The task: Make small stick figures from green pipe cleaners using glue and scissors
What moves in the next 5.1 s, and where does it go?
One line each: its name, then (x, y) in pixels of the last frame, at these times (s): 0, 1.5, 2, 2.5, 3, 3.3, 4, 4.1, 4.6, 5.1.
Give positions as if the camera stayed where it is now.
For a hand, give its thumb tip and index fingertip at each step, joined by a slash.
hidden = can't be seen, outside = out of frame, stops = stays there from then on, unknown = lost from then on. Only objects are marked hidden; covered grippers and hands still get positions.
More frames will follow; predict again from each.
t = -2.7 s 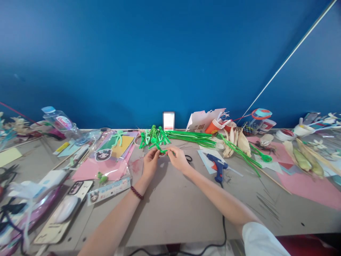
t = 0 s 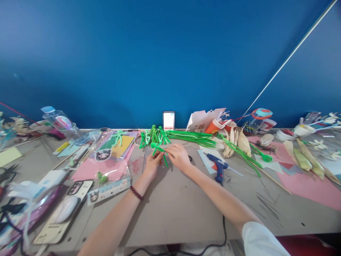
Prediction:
green pipe cleaner figure: (161, 151) (167, 144) (167, 145) (169, 143) (166, 142) (165, 143) (167, 144) stops
right hand: (168, 152)/(163, 152) (171, 146)/(167, 146) (171, 146)/(167, 146) (174, 144)/(170, 142) (174, 145)/(169, 143) (174, 146)/(167, 144) (175, 144)/(170, 144) (174, 145)/(169, 145) (173, 145)/(170, 135) (171, 145)/(170, 147)

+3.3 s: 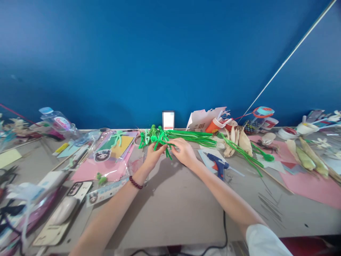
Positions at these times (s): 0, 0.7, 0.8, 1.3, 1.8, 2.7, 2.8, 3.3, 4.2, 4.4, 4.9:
left hand: (167, 145)/(164, 148) (157, 138)/(157, 133) (163, 144)/(164, 142) (168, 149)/(169, 148) (167, 145)/(166, 145) (166, 149)/(166, 148) (166, 148)/(166, 148) (166, 148)/(168, 148) stops
right hand: (173, 146)/(166, 144) (174, 144)/(169, 145) (173, 145)/(168, 146) (172, 145)/(170, 135) (170, 146)/(170, 147) stops

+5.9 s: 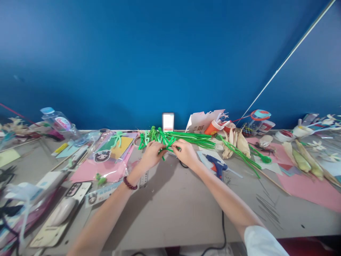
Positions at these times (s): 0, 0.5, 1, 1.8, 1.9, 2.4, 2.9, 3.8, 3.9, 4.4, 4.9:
green pipe cleaner figure: (168, 148) (167, 146) (168, 147) (171, 149) (172, 149) (172, 153) (173, 156) stops
left hand: (167, 150)/(168, 149) (167, 147)/(166, 146) (165, 148)/(168, 148) (167, 151)/(172, 152) (168, 151)/(172, 152) (171, 153)/(171, 156) (172, 155)/(172, 161) stops

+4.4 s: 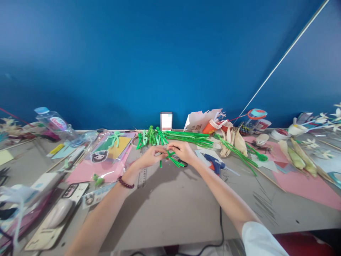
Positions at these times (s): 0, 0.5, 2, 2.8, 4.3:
left hand: (169, 155)/(169, 161) (170, 155)/(169, 160) (170, 155)/(169, 159) (170, 155)/(169, 159) (171, 154)/(173, 155)

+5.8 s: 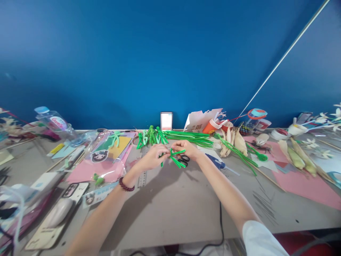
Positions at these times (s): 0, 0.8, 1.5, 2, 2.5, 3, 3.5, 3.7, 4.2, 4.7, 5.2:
green pipe cleaner figure: (173, 155) (172, 155) (173, 154) (173, 154) (171, 151) (164, 142) (168, 148) (171, 149) (171, 149) (165, 146) (164, 146)
left hand: (172, 154)/(170, 159) (171, 155)/(170, 158) (169, 154)/(170, 158) (172, 154)/(172, 156) (170, 150)/(170, 151) (161, 144)/(162, 146) (165, 150)/(169, 152) (166, 151)/(172, 151) (167, 150)/(171, 147) (162, 146)/(164, 145) (161, 145)/(163, 148)

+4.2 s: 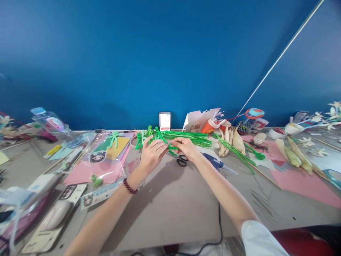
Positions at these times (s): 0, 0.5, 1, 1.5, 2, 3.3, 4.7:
green pipe cleaner figure: (170, 149) (164, 146) (162, 146) (167, 150) (170, 149) (169, 149) (163, 146)
left hand: (166, 150)/(169, 147) (161, 146)/(162, 145) (160, 145)/(162, 148) (163, 149)/(168, 151) (164, 150)/(168, 149) (165, 149)/(168, 147) (161, 145)/(163, 145)
right hand: (171, 142)/(171, 144) (166, 146)/(165, 150) (165, 150)/(167, 153) (168, 146)/(167, 148) (170, 146)/(168, 148) (169, 149)/(168, 151) (167, 147)/(168, 153)

